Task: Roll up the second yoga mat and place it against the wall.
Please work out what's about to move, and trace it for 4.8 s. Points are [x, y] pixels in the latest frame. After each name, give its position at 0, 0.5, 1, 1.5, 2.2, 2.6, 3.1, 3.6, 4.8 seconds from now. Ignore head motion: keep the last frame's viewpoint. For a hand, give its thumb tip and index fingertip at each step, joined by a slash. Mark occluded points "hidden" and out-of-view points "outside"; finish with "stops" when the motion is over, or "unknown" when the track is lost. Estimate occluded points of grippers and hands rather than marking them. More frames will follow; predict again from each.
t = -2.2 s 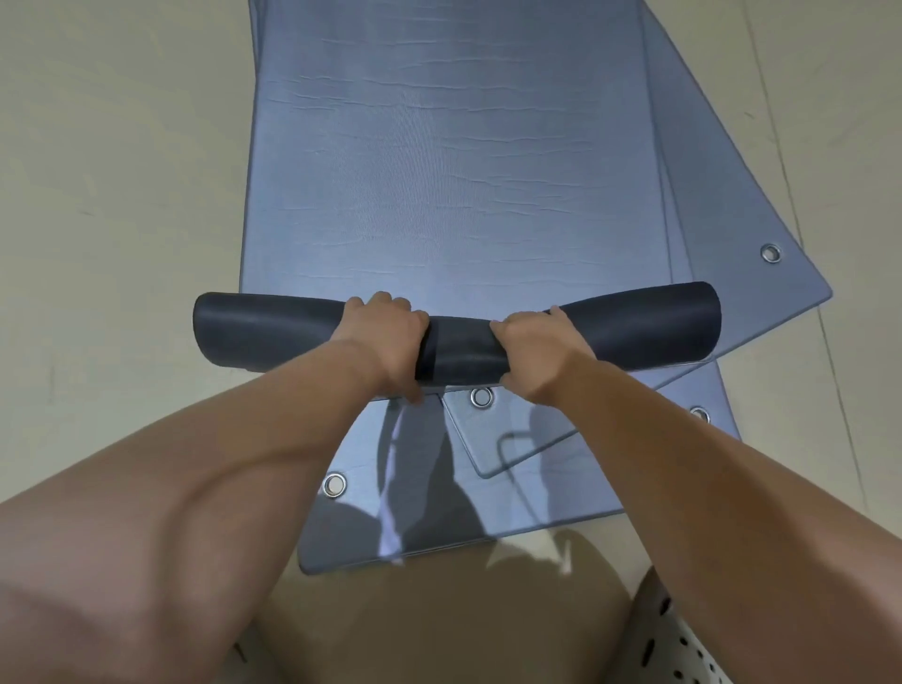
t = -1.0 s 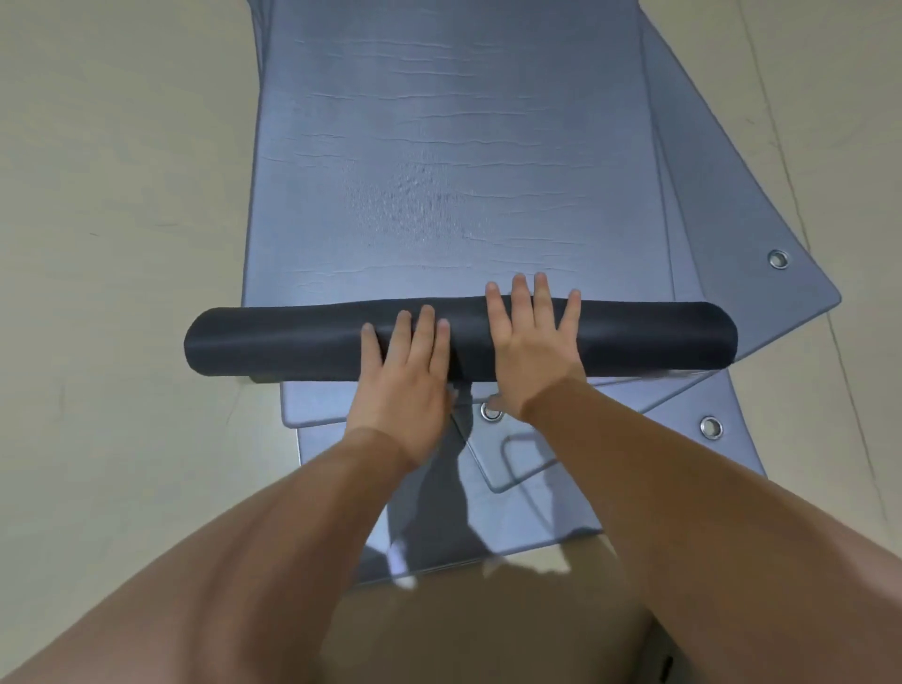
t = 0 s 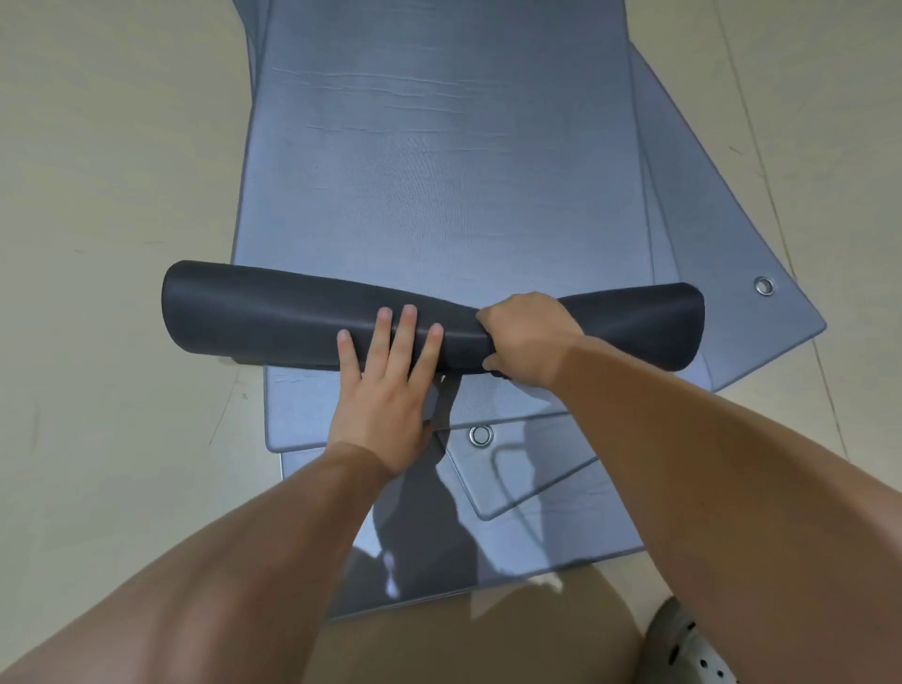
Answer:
blue-grey yoga mat with black underside: [448, 331] [450, 368] [455, 322] [449, 283] [472, 373] [478, 342] [481, 289] [477, 258] [473, 312]
left hand: [424, 412]/[424, 322] [440, 417]/[428, 332] [444, 380]/[434, 282] [444, 345]/[428, 239] [460, 447]/[450, 334] [469, 404]/[463, 270] [458, 355]/[455, 245] [450, 296]/[465, 202] [455, 321]/[429, 236]
right hand: [488, 355]/[498, 339] [482, 402]/[479, 322] [454, 401]/[503, 279] [497, 335]/[479, 249] [523, 413]/[485, 349] [470, 407]/[525, 316] [477, 355]/[511, 218] [507, 304]/[503, 200] [485, 324]/[523, 259]

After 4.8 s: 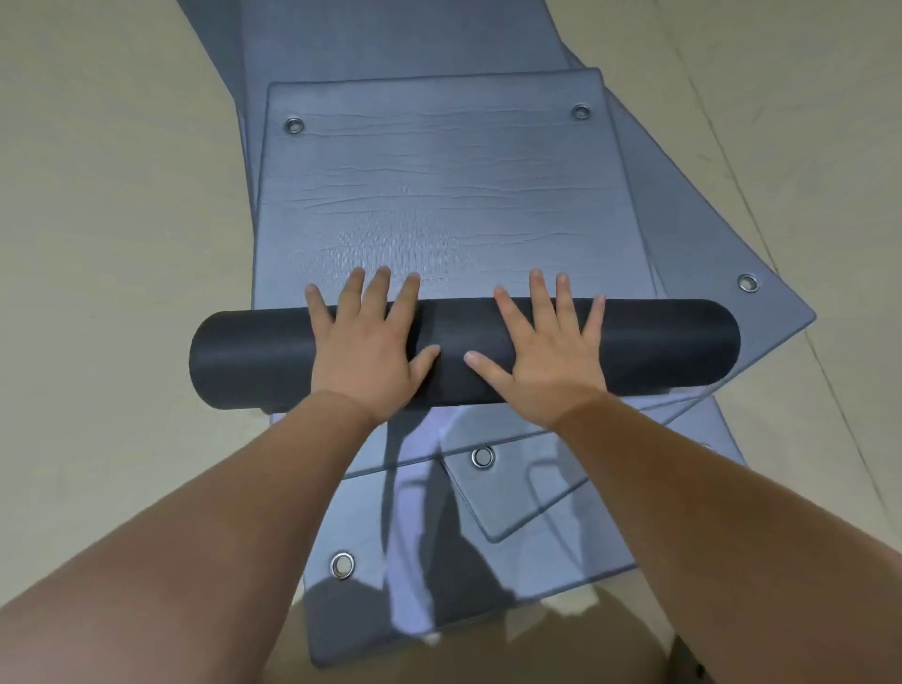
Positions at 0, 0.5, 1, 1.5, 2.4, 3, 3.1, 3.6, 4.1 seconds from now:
blue-grey yoga mat with black underside: [458, 338] [458, 288] [458, 245] [459, 346] [469, 339] [477, 274] [478, 265] [477, 303] [455, 371]
left hand: [441, 349]/[409, 273] [473, 359]/[433, 235] [425, 283]/[437, 194] [410, 370]/[436, 300] [459, 301]/[456, 238] [469, 338]/[470, 216] [471, 326]/[472, 203] [450, 352]/[454, 278] [434, 413]/[437, 341]
right hand: [470, 349]/[502, 284] [472, 369]/[507, 267] [513, 292]/[487, 198] [517, 381]/[484, 308] [471, 396]/[514, 322] [500, 357]/[520, 237] [506, 340]/[520, 214] [524, 354]/[503, 257] [468, 417]/[489, 300]

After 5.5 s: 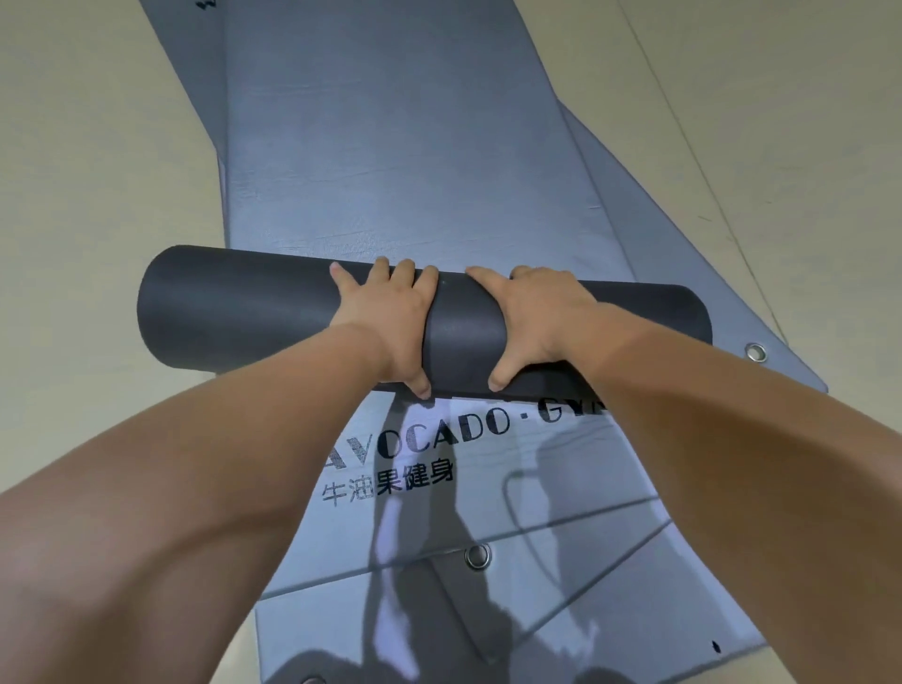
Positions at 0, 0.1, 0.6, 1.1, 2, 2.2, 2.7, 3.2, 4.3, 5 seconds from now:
blue-grey yoga mat with black underside: [451, 330] [452, 336] [420, 429] [418, 422] outside hidden hidden hidden hidden outside
left hand: [431, 401]/[428, 277] [423, 402]/[429, 286] [372, 494]/[419, 366] [383, 412]/[358, 440] unknown
right hand: [490, 389]/[471, 265] [487, 396]/[468, 273] [406, 530]/[449, 386] [405, 506]/[438, 365] unknown

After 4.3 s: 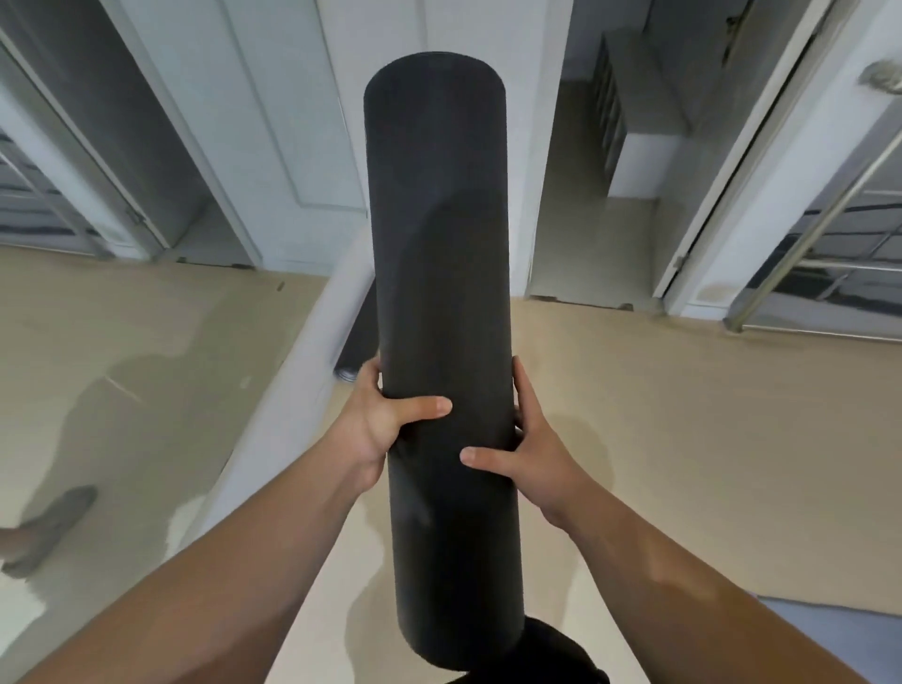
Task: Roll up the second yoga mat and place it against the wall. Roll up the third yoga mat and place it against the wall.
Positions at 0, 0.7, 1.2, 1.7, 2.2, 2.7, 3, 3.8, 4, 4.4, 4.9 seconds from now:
blue-grey yoga mat with black underside: [447, 367] [409, 226] [420, 265] [418, 336] [419, 349] [413, 344] [405, 335] [400, 334] [400, 334] [400, 334] hidden
left hand: [452, 409]/[410, 359] [386, 201]/[377, 200] [409, 235]/[402, 237] [409, 314]/[408, 317] [410, 333]/[411, 336] [397, 340]/[396, 329] [402, 344]/[396, 322] [421, 263]/[410, 256] [428, 223]/[417, 213] [470, 192]/[470, 176] [614, 330]/[643, 308]
right hand: [454, 450]/[506, 356] [402, 198]/[428, 192] [421, 236]/[438, 233] [419, 316]/[433, 312] [416, 332]/[432, 331] [401, 329]/[424, 331] [393, 320]/[416, 323] [448, 245]/[457, 254] [468, 209]/[480, 216] [520, 208]/[546, 213] [654, 418]/[702, 455]

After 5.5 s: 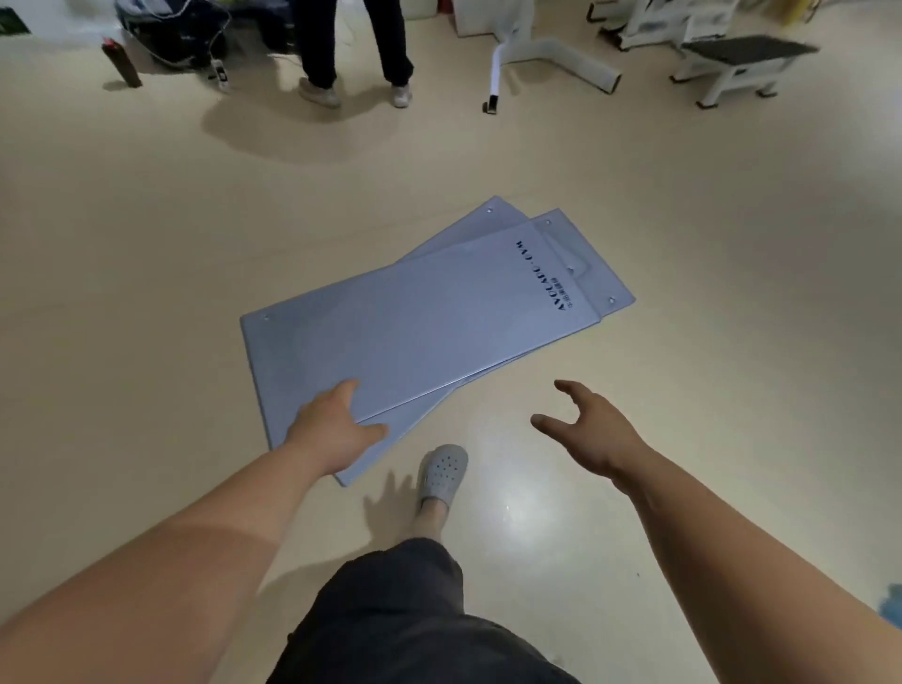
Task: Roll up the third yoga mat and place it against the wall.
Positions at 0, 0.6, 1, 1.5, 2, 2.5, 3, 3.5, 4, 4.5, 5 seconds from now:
blue-grey yoga mat with Avocado Gym logo: [423, 327] [423, 327] [423, 327] [423, 327] [423, 327] [423, 327] [460, 326] [460, 322] [470, 327] [471, 331] [482, 333]
left hand: [388, 424]/[355, 378] [586, 219]/[560, 201] [667, 168]/[628, 160] [638, 111]/[598, 123] [624, 145]/[603, 165] [592, 240]/[578, 258] [578, 283]/[566, 291] [585, 283]/[569, 288] [584, 281]/[582, 282] [566, 282]/[570, 287] [570, 285]/[565, 286]
right hand: [535, 414]/[557, 378] [697, 227]/[704, 222] [756, 141]/[747, 138] [687, 76]/[666, 72] [621, 117]/[596, 123] [581, 224]/[561, 227] [553, 252]/[538, 261] [553, 250]/[548, 252] [568, 252]/[570, 249] [561, 247]/[555, 255] [563, 265]/[546, 266]

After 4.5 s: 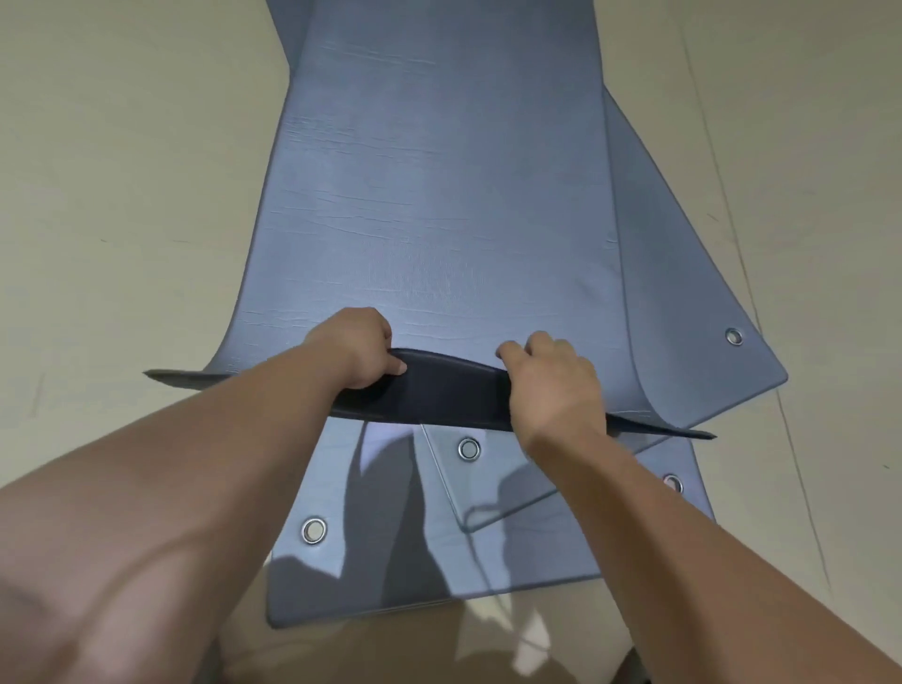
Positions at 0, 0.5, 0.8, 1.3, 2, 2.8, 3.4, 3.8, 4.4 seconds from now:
blue-grey yoga mat with Avocado Gym logo: [440, 247] [437, 287] [437, 310] [435, 351] [436, 395] [432, 369] [424, 380] [429, 391] [431, 338]
left hand: [405, 364]/[380, 362] [398, 388]/[401, 367] [376, 403]/[400, 348] [381, 431]/[395, 404] [401, 363]/[387, 335] [406, 381]/[410, 328] [404, 426]/[396, 351] [423, 436]/[405, 336] [417, 387]/[409, 296]
right hand: [535, 394]/[508, 361] [491, 433]/[497, 357] [516, 413]/[499, 350] [523, 427]/[485, 411] [490, 403]/[488, 369] [475, 386]/[477, 331] [485, 394]/[464, 372] [465, 421]/[463, 339] [448, 381]/[474, 272]

